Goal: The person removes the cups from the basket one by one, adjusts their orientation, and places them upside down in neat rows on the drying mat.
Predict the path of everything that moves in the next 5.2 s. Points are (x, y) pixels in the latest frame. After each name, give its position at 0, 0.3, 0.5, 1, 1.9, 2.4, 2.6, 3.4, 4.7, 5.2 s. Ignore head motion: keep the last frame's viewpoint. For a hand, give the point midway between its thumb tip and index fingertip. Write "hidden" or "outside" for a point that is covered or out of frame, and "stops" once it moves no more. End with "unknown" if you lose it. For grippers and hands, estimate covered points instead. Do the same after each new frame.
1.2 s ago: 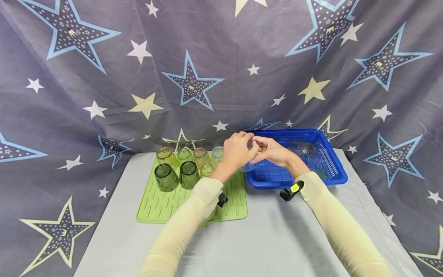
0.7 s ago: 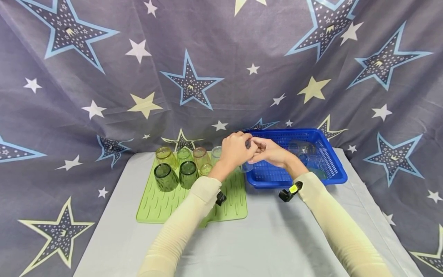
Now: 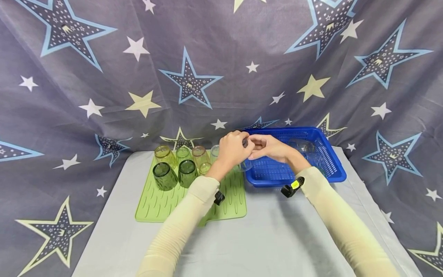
light blue ribbed cup: (245, 158) (243, 158) (238, 158) (232, 163) (227, 173) stops
light blue clear cup: (313, 160) (313, 160) (313, 160) (313, 160) (313, 160) (313, 160) (313, 160) (313, 160) (300, 158) (299, 158)
left hand: (243, 138) (240, 140) (236, 143) (229, 151) (227, 160) (229, 162) stops
right hand: (241, 148) (245, 143) (251, 141) (279, 144) (302, 152) (302, 157) stops

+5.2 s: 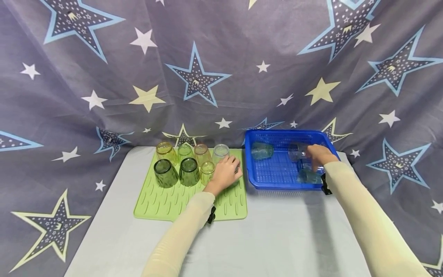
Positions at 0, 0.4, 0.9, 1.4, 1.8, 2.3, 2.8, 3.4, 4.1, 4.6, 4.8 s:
light blue clear cup: (307, 163) (309, 162) (299, 156) (281, 145) (276, 143) (269, 143) (264, 144) (262, 146) (260, 146) (258, 147) (255, 149)
left hand: (233, 165) (233, 166) (233, 166) (233, 166) (233, 167) (233, 166) (233, 166) (233, 165) (236, 165) (238, 143) (242, 135)
right hand: (305, 163) (307, 162) (297, 155) (278, 144) (275, 142) (267, 144) (265, 144) (262, 144) (261, 146) (258, 147) (256, 147)

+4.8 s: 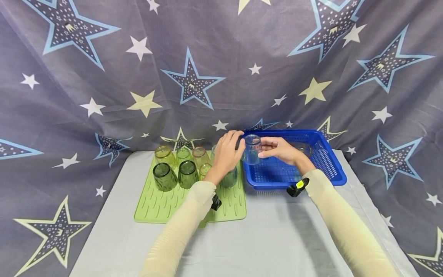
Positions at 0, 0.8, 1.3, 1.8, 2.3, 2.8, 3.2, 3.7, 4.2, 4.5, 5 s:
light blue clear cup: (252, 149) (248, 153) (247, 154) (239, 155) (224, 157) (193, 166) (180, 174) (171, 184) (166, 194) (165, 197) (165, 198)
left hand: (238, 136) (248, 138) (245, 139) (238, 138) (224, 141) (197, 152) (183, 159) (175, 168) (170, 179) (169, 182) (170, 185)
right hand: (252, 148) (242, 151) (239, 151) (236, 149) (241, 144) (265, 144) (281, 156) (293, 165) (295, 169) (295, 171) (295, 173)

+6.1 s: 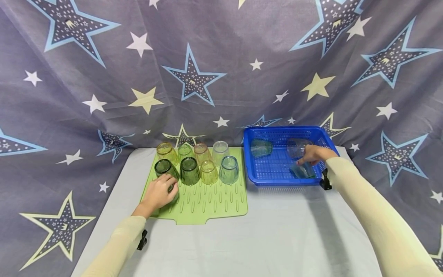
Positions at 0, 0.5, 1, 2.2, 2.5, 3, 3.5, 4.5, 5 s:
pale green clear tumbler: (302, 171) (299, 169) (301, 168) (301, 163) (298, 155) (294, 142) (279, 136) (251, 143) (250, 145)
left hand: (173, 182) (173, 183) (173, 182) (174, 185) (174, 183) (182, 166) (198, 149) (241, 131) (245, 133)
right hand: (294, 163) (288, 162) (290, 159) (295, 157) (294, 151) (292, 139) (281, 134) (254, 142) (250, 144)

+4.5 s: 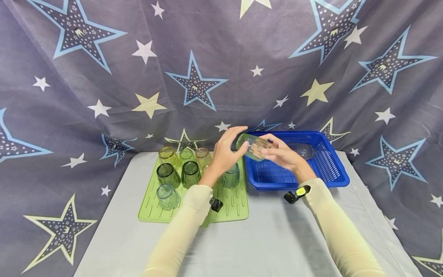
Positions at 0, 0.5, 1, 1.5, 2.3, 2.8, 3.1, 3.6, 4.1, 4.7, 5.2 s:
pale green clear tumbler: (252, 147) (251, 149) (250, 149) (249, 152) (246, 153) (238, 157) (224, 162) (203, 176) (196, 190) (195, 195) (193, 196)
left hand: (242, 135) (246, 137) (245, 138) (244, 139) (243, 142) (235, 146) (224, 152) (203, 167) (198, 180) (199, 186) (197, 187)
right hand: (255, 146) (252, 148) (249, 149) (249, 150) (246, 153) (245, 148) (255, 142) (273, 141) (266, 146) (261, 149) (252, 150)

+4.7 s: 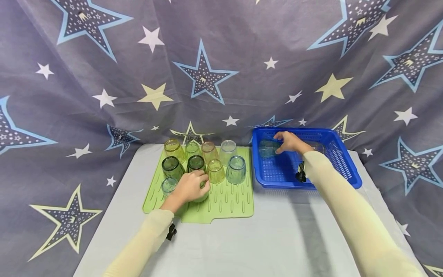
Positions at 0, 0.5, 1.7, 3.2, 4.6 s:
green clear tumbler: (269, 148) (268, 148) (269, 152) (281, 150) (281, 135)
right hand: (269, 145) (259, 147) (259, 153) (275, 147) (284, 135)

